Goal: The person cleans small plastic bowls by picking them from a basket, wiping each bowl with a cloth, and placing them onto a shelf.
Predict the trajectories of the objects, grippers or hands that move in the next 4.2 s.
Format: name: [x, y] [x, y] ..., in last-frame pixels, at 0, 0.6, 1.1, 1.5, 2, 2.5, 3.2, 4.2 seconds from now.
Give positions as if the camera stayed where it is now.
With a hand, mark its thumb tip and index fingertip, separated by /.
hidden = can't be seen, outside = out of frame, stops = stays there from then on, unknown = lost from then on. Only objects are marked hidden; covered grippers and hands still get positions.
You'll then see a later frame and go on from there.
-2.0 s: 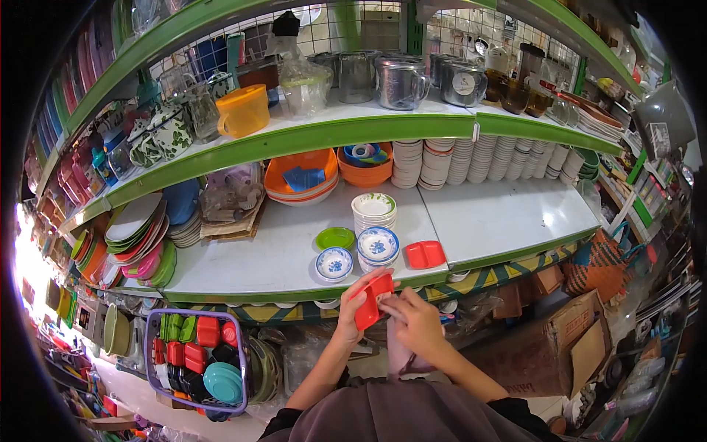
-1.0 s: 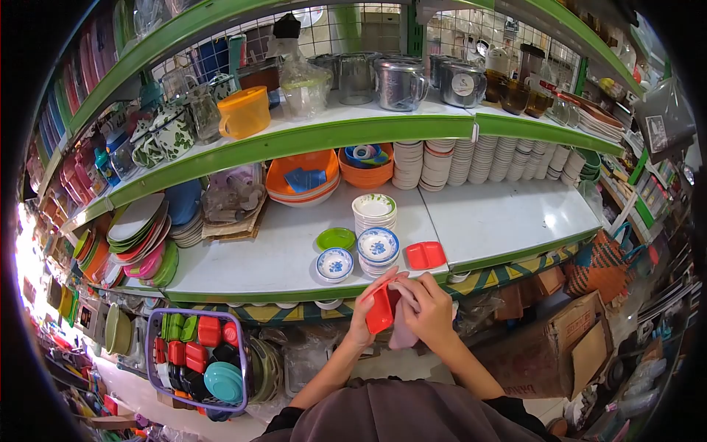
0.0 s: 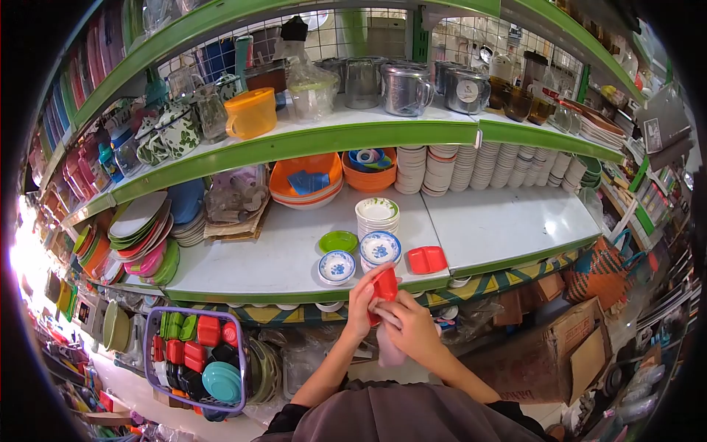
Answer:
red two-compartment plastic dish: [384, 290] [385, 291] [383, 295] [382, 292] [371, 300] [374, 306] [369, 292] [367, 287]
pink cloth: [389, 340] [379, 344] [415, 355] [390, 351] [396, 349] [403, 335] [373, 334] [379, 339]
left hand: [368, 283]/[387, 264] [360, 280]/[398, 269] [368, 280]/[391, 264] [364, 281]/[389, 263] [349, 284]/[383, 269] [358, 288]/[388, 271] [343, 274]/[374, 270] [351, 292]/[355, 261]
right hand: [389, 320]/[379, 303] [385, 318]/[371, 304] [395, 324]/[379, 313] [385, 321]/[376, 307] [395, 315]/[393, 302] [394, 305]/[388, 286] [379, 319]/[376, 302] [390, 315]/[397, 291]

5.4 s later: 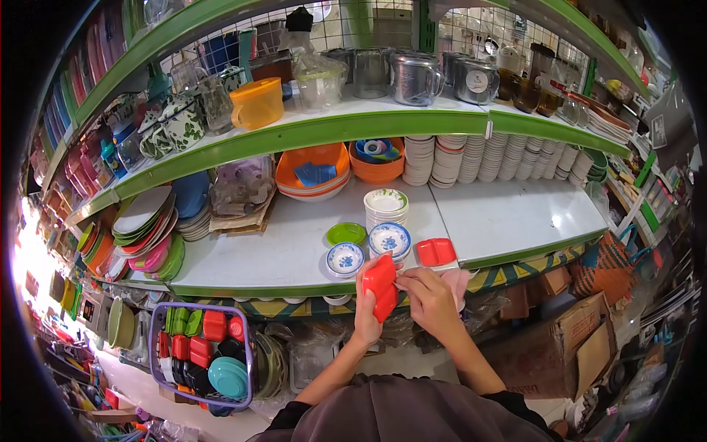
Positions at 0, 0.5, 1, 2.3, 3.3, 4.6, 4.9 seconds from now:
red two-compartment plastic dish: [381, 286] [380, 274] [370, 269] [381, 257] [403, 281] [446, 250] [444, 250]
pink cloth: [453, 287] [438, 291] [398, 315] [436, 284] [411, 323] [476, 335] [473, 334]
left hand: [368, 289]/[377, 257] [368, 271]/[376, 247] [345, 265]/[358, 242] [366, 253]/[376, 235] [397, 272]/[397, 248] [454, 262]/[455, 235] [450, 264]/[445, 235]
right hand: [409, 289]/[400, 280] [396, 295]/[386, 287] [399, 288]/[392, 277] [396, 275]/[393, 260] [421, 274]/[422, 261] [489, 306]/[492, 299] [486, 304]/[489, 297]

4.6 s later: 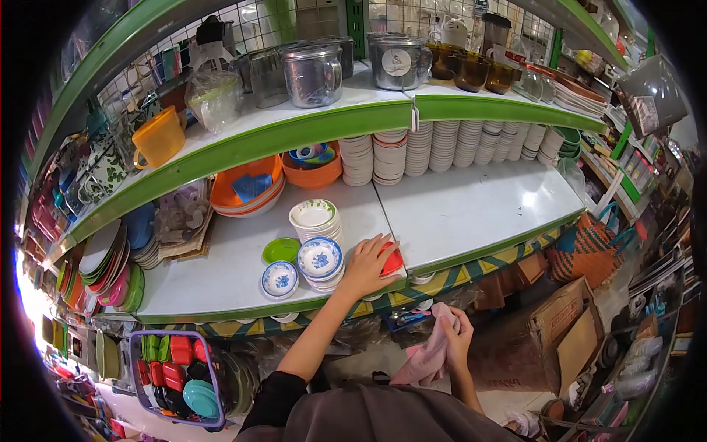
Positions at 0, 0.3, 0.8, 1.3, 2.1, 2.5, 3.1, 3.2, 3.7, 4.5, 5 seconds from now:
red two-compartment plastic dish: [182, 349] [182, 349] [182, 349] [182, 349] [179, 343] [167, 346] [200, 340] [216, 321] [295, 280] [287, 300] [288, 307]
pink cloth: [429, 351] [426, 351] [426, 349] [335, 355] [218, 383] [221, 385] [260, 372] [278, 365] [342, 341] [353, 338] [301, 372]
left hand: [398, 273]/[397, 243] [395, 275]/[386, 242] [378, 291]/[380, 279] [292, 364]/[291, 356] [189, 349]/[165, 342] [172, 348]/[152, 347] [168, 343]/[173, 314] [181, 322]/[194, 293] [261, 283]/[278, 253] [251, 299]/[272, 271] [252, 307]/[278, 279]
right hand: [442, 319]/[446, 310] [439, 317]/[442, 308] [441, 317]/[445, 310] [328, 331]/[328, 321] [194, 349]/[193, 343] [199, 352]/[199, 347] [250, 324]/[247, 314] [278, 320]/[274, 301] [296, 317]/[293, 300] [300, 316]/[296, 308] [287, 342]/[282, 335]

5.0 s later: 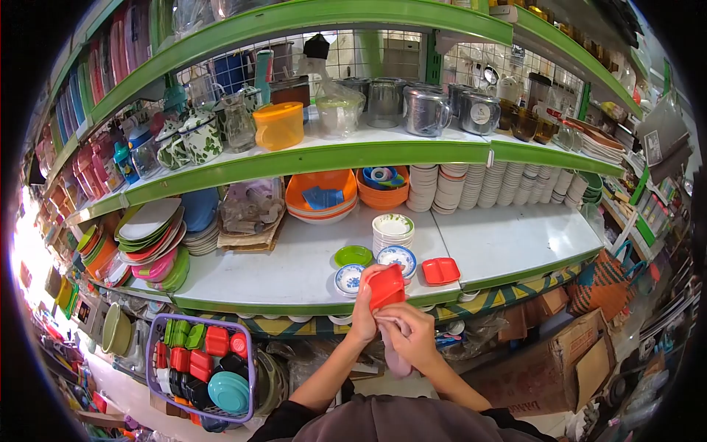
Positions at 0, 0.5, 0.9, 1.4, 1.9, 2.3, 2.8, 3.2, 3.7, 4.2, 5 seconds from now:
pink cloth: [394, 347] [439, 315] [396, 338] [402, 323] [430, 332] [427, 333] [434, 309] [435, 313] [407, 326] [408, 334] [394, 331]
left hand: [365, 282]/[384, 265] [366, 289]/[387, 272] [353, 290]/[372, 271] [355, 291]/[370, 269] [353, 287]/[371, 266] [350, 285]/[369, 266] [352, 285]/[369, 261] [352, 281]/[367, 257] [373, 293]/[389, 270] [368, 293]/[387, 278] [372, 285]/[392, 274]
right hand: [384, 320]/[383, 312] [386, 320]/[386, 313] [379, 322]/[379, 315] [391, 304]/[395, 300] [373, 325]/[376, 319] [372, 324]/[374, 317] [389, 301]/[390, 295] [388, 304]/[390, 296] [396, 299]/[397, 286] [384, 311]/[382, 300] [385, 302]/[387, 294]

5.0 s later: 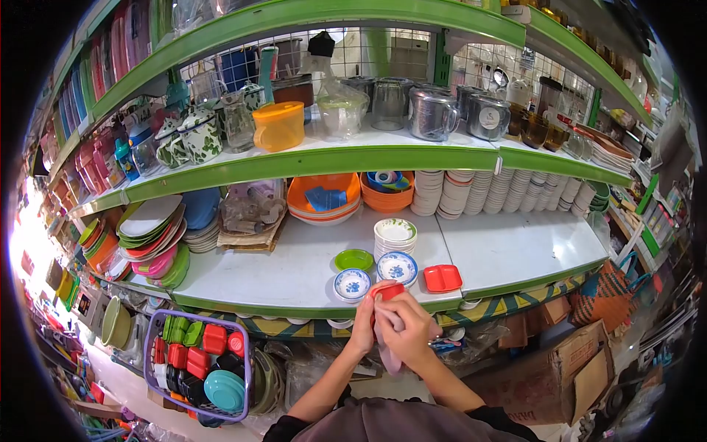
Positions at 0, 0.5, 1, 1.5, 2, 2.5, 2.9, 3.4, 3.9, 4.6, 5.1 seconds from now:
red two-compartment plastic dish: [388, 294] [376, 310] [368, 297] [364, 295] [377, 303] [363, 305] [366, 310] [362, 304] [350, 310] [336, 306] [351, 311]
pink cloth: [390, 343] [392, 332] [427, 327] [391, 352] [394, 356] [407, 344] [446, 317] [427, 331] [378, 348] [376, 356] [379, 350]
left hand: [369, 295]/[392, 283] [368, 294]/[387, 278] [343, 284]/[365, 269] [338, 281]/[358, 265] [361, 288]/[357, 270] [331, 290]/[347, 270] [346, 296]/[364, 282] [344, 299]/[361, 287] [319, 308]/[334, 291] [301, 305]/[314, 285] [322, 316]/[337, 295]
right hand: [382, 312]/[384, 305] [392, 294]/[396, 286] [379, 314]/[379, 308] [378, 326]/[382, 312] [391, 317]/[392, 301] [400, 312]/[403, 297] [399, 319]/[389, 309] [375, 336]/[365, 326] [374, 325]/[371, 313] [363, 353]/[359, 342] [377, 342]/[373, 328]

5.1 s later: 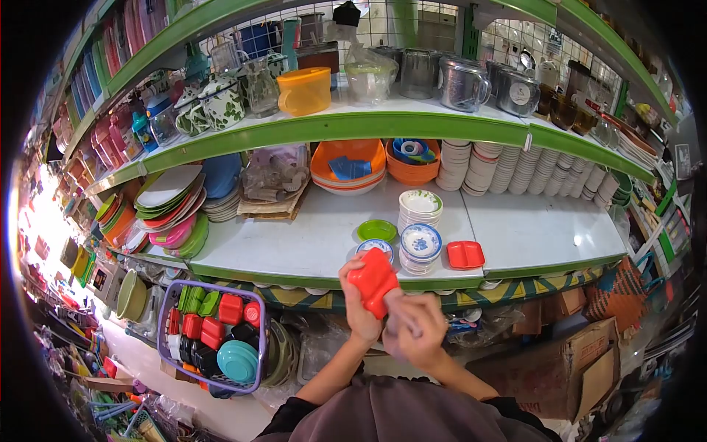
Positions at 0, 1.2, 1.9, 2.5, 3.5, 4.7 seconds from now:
red two-compartment plastic dish: [373, 282] [418, 277] [468, 248] stops
red two-compartment plastic dish: [230, 308] [230, 308] [230, 308] [230, 308] [230, 308] [273, 307]
pink cloth: [400, 324] [419, 339] [506, 361] [501, 353] [275, 352] [316, 322]
left hand: [344, 284]/[360, 264] [420, 279]/[420, 250] [486, 263]/[493, 254] [482, 267]/[481, 238] [233, 329]/[215, 318] [263, 314]/[272, 289]
right hand: [399, 315]/[396, 299] [427, 310]/[429, 301] [535, 337]/[536, 335] [528, 325]/[529, 324] [261, 318]/[263, 313] [289, 318]/[289, 307]

